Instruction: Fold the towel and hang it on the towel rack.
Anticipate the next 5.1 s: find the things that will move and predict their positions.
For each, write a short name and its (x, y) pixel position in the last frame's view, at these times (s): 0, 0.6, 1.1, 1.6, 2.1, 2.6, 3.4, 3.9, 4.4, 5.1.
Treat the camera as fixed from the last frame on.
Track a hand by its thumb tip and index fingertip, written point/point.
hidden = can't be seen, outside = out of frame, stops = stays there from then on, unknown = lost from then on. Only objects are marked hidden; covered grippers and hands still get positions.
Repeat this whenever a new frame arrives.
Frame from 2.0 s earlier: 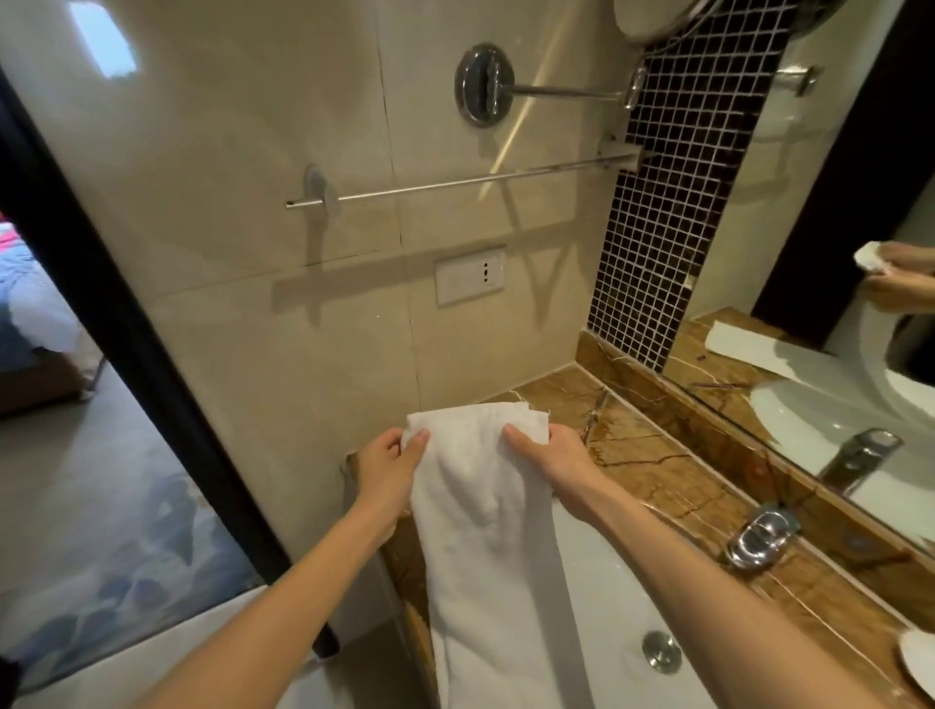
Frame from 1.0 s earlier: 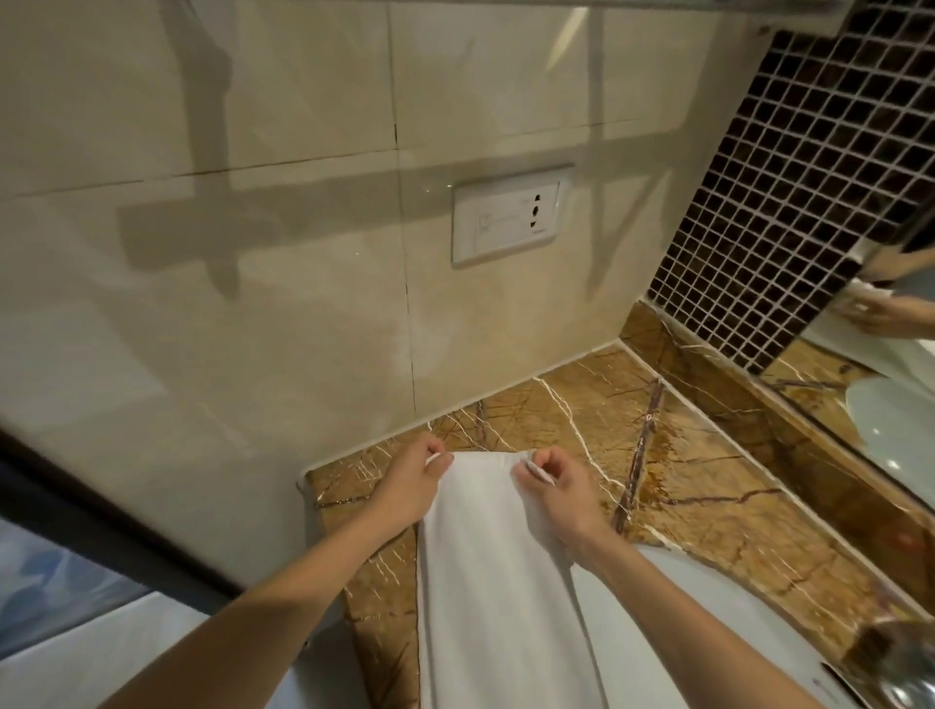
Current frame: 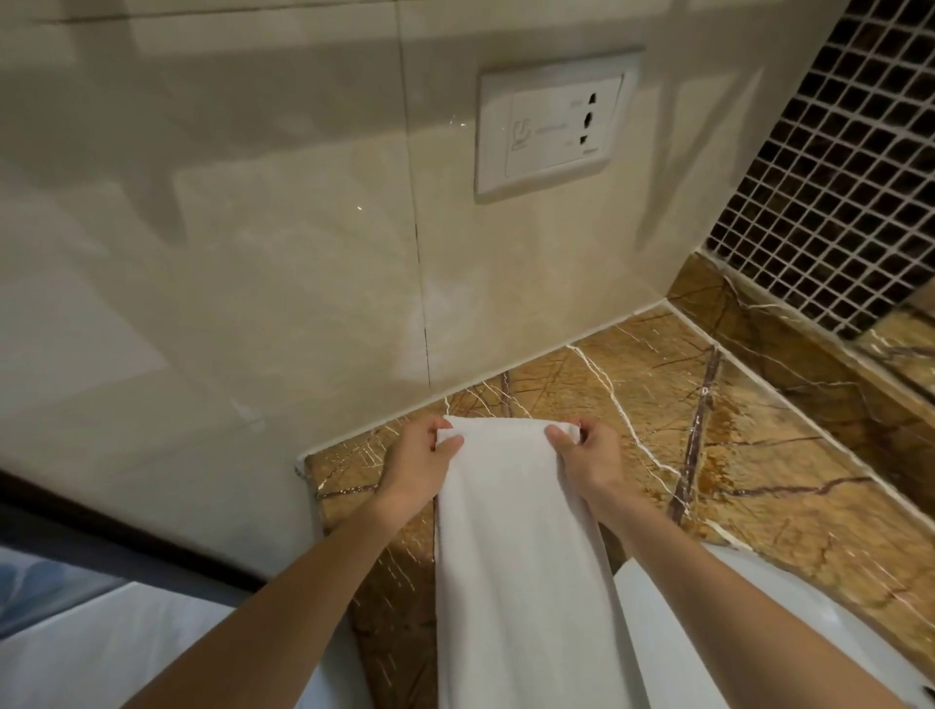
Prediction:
white hand towel: (532, 614) (531, 610) (531, 608) (533, 599) (526, 620) (526, 620) outside outside outside outside
left hand: (456, 435)/(452, 428) (462, 423)/(450, 410) (457, 411)/(459, 414) (462, 413)/(462, 393) (494, 456)/(478, 404) (513, 563)/(488, 495) outside outside outside outside
right hand: (550, 426)/(552, 435) (555, 415)/(558, 405) (550, 419)/(548, 410) (554, 416)/(560, 393) (510, 450)/(529, 404) (548, 547)/(565, 489) outside outside outside outside

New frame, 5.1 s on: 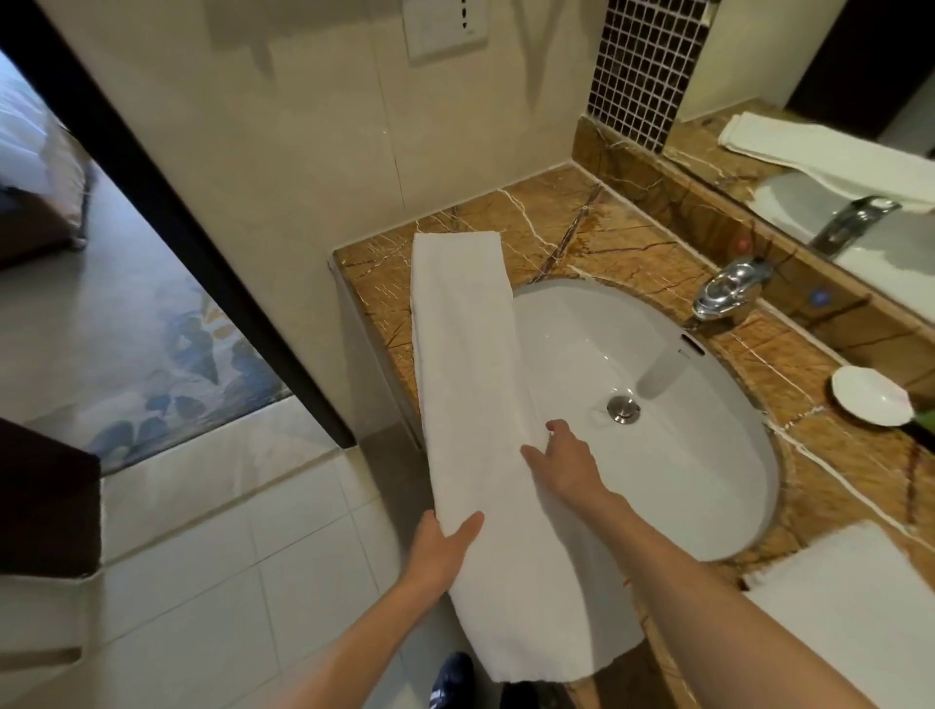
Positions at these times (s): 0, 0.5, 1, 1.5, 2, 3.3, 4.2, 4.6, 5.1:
white hand towel: (482, 439) (490, 409) stops
white hand towel: (859, 617) (859, 617) (859, 617) (852, 659) (839, 671) (866, 642) (776, 680) (856, 642) outside
left hand: (481, 510)/(472, 505) (489, 478)/(473, 432) (502, 487)/(488, 437) (742, 596)/(740, 568) (780, 636)/(774, 606) (803, 617)/(782, 600) (879, 626)/(872, 619) (932, 533)/outside outside
right hand: (524, 446)/(546, 431) (511, 473)/(522, 431) (519, 480)/(534, 437) (818, 575)/(849, 545) (927, 647)/outside outside (895, 668)/(896, 670) outside/(879, 583) outside

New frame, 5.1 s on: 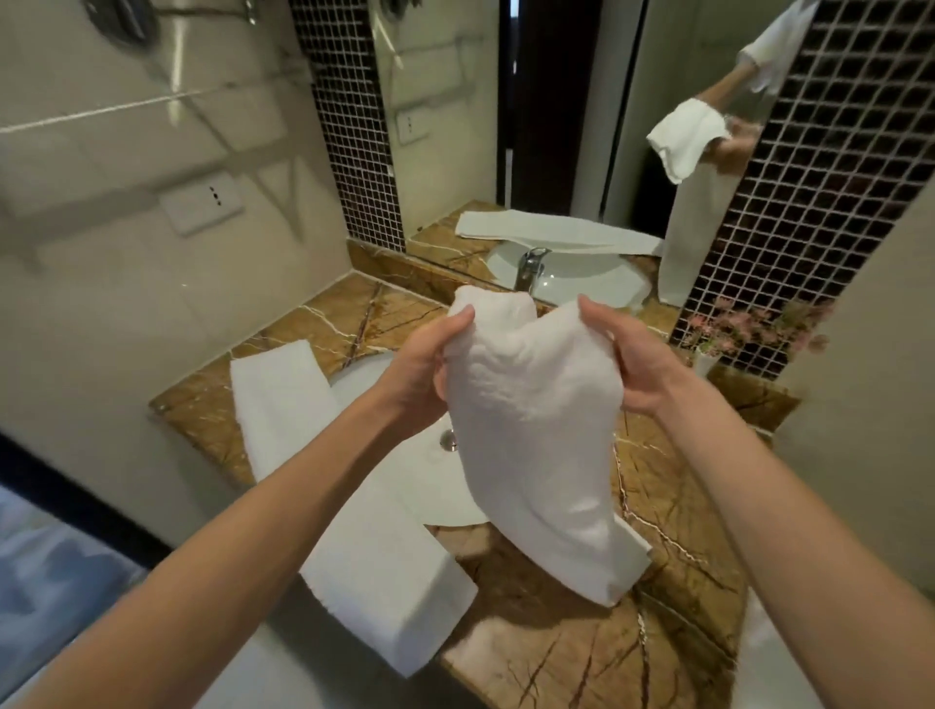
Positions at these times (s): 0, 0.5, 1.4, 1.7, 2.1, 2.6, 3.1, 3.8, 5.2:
white hand towel: (538, 439) (534, 433) (368, 402) (268, 401) (241, 360) (193, 394) (128, 430) (254, 369) (201, 321)
left hand: (474, 313)/(512, 326) (468, 156)/(503, 151) (130, 10)/outside (76, 116)/(90, 89) (25, 100)/(20, 47) outside unknown
right hand: (566, 304)/(544, 324) (627, 146)/(574, 133) outside/(371, 3) (245, 98)/(258, 100) (224, 98)/(220, 96) outside outside (226, 212)/(224, 223) (211, 243)/(233, 244)

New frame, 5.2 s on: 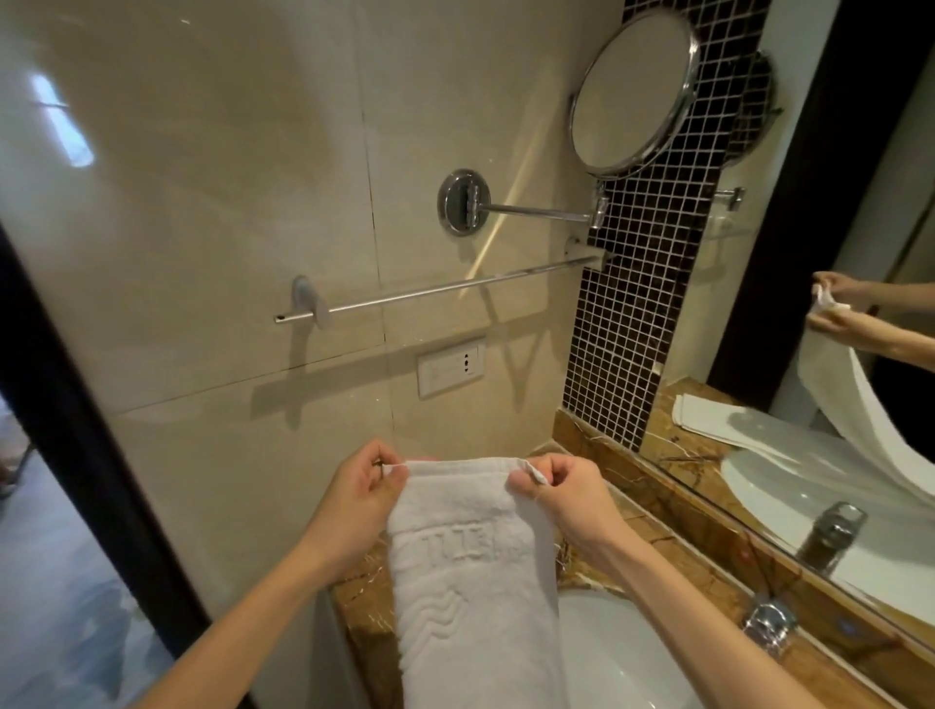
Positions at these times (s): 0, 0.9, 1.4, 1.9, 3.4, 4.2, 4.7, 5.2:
white hand towel: (479, 614) (466, 633) (479, 625) (472, 630) (481, 665) outside stops
left hand: (411, 464)/(405, 480) (469, 489)/(466, 482) (443, 486)/(444, 468) (417, 494)/(419, 486) (427, 553)/(427, 544) (451, 599)/(439, 581) (456, 609)/(444, 568) outside/(458, 701)
right hand: (504, 479)/(535, 493) (492, 529)/(493, 502) (544, 476)/(521, 481) (538, 491)/(510, 489) (488, 526)/(486, 537) (462, 568)/(463, 541) (456, 580)/(463, 546) outside/(549, 704)

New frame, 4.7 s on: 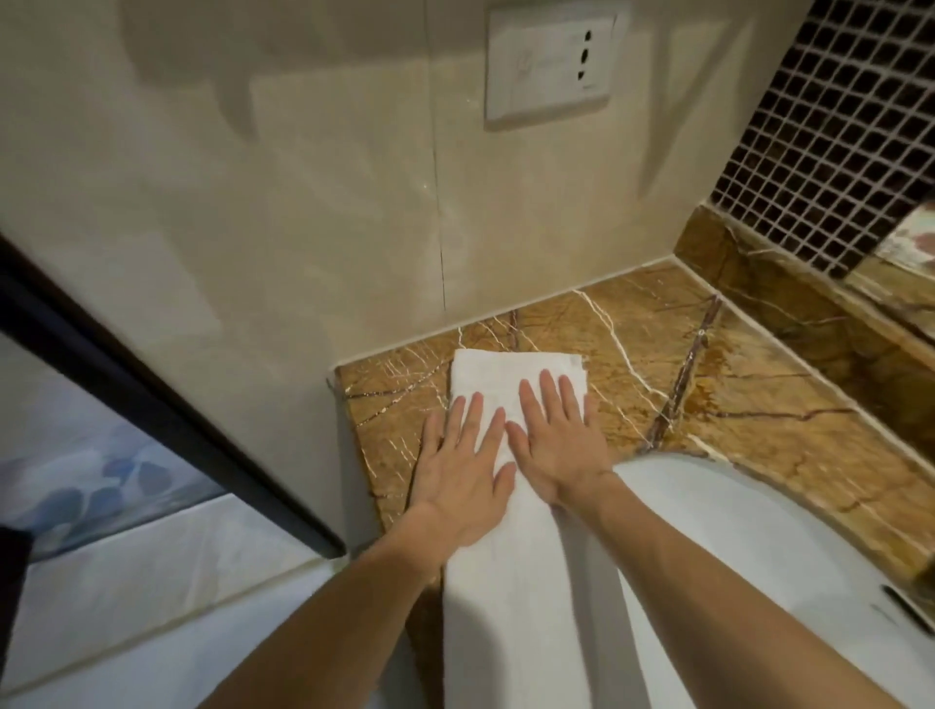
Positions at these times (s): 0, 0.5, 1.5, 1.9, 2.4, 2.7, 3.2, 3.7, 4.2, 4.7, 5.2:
white hand towel: (526, 585) (526, 585) (539, 635) (527, 602) (541, 565) (541, 547) (564, 500) (601, 318) (600, 119) outside outside
left hand: (509, 456)/(497, 402) (539, 668)/(500, 577) (518, 665)/(476, 628) (506, 648)/(511, 629) (600, 662)/(601, 620) (630, 672)/(640, 631) (600, 551)/(666, 567) unknown
right hand: (512, 419)/(527, 376) (602, 656)/(631, 601) (620, 672)/(633, 645) (619, 653)/(647, 685) (656, 619)/(630, 650) (673, 609)/(623, 652) (862, 697)/(789, 602) unknown

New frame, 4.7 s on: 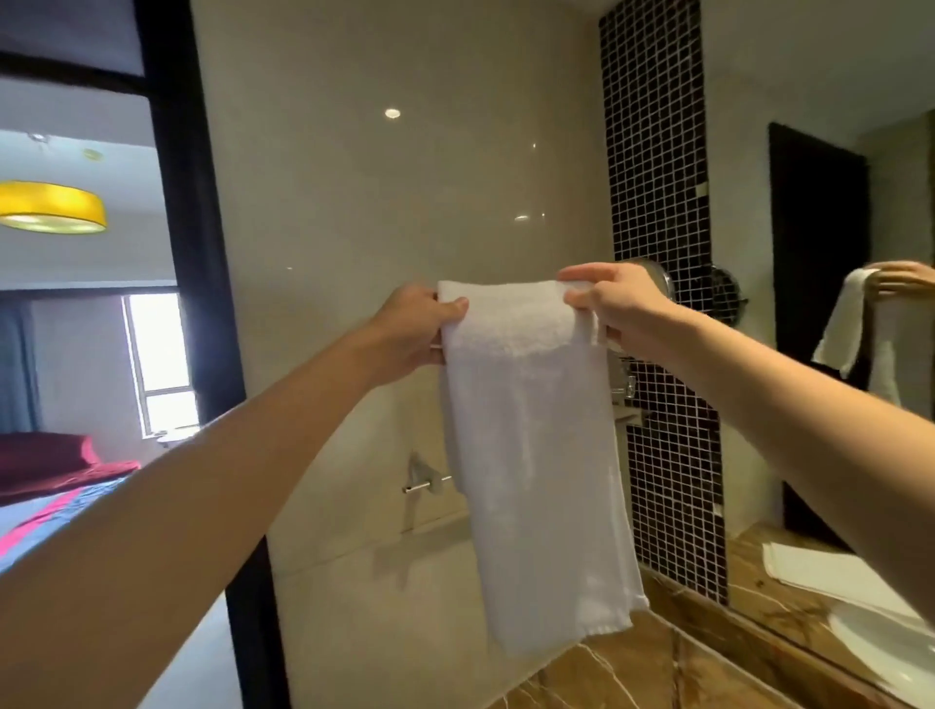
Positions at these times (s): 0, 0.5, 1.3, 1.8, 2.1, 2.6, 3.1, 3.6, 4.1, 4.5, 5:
white hand towel: (533, 439) (514, 399) (502, 491) (489, 504) (495, 514) (490, 520) (499, 526) (496, 529) (497, 536) (494, 534) (503, 535)
left hand: (466, 304)/(476, 307) (453, 316)/(453, 290) (446, 435)/(451, 428) (451, 451)/(458, 441) (468, 461)/(461, 460) (478, 455)/(468, 455) (483, 459)/(473, 458) (475, 493)/(476, 489) (485, 615)/(473, 587) (515, 646)/(505, 632) (503, 638)/(488, 638)
right hand: (567, 301)/(554, 281) (526, 294)/(507, 272) (523, 407)/(523, 406) (525, 431)/(511, 428) (518, 438)/(504, 436) (487, 450)/(494, 460) (493, 447)/(503, 465) (480, 458)/(481, 455) stops

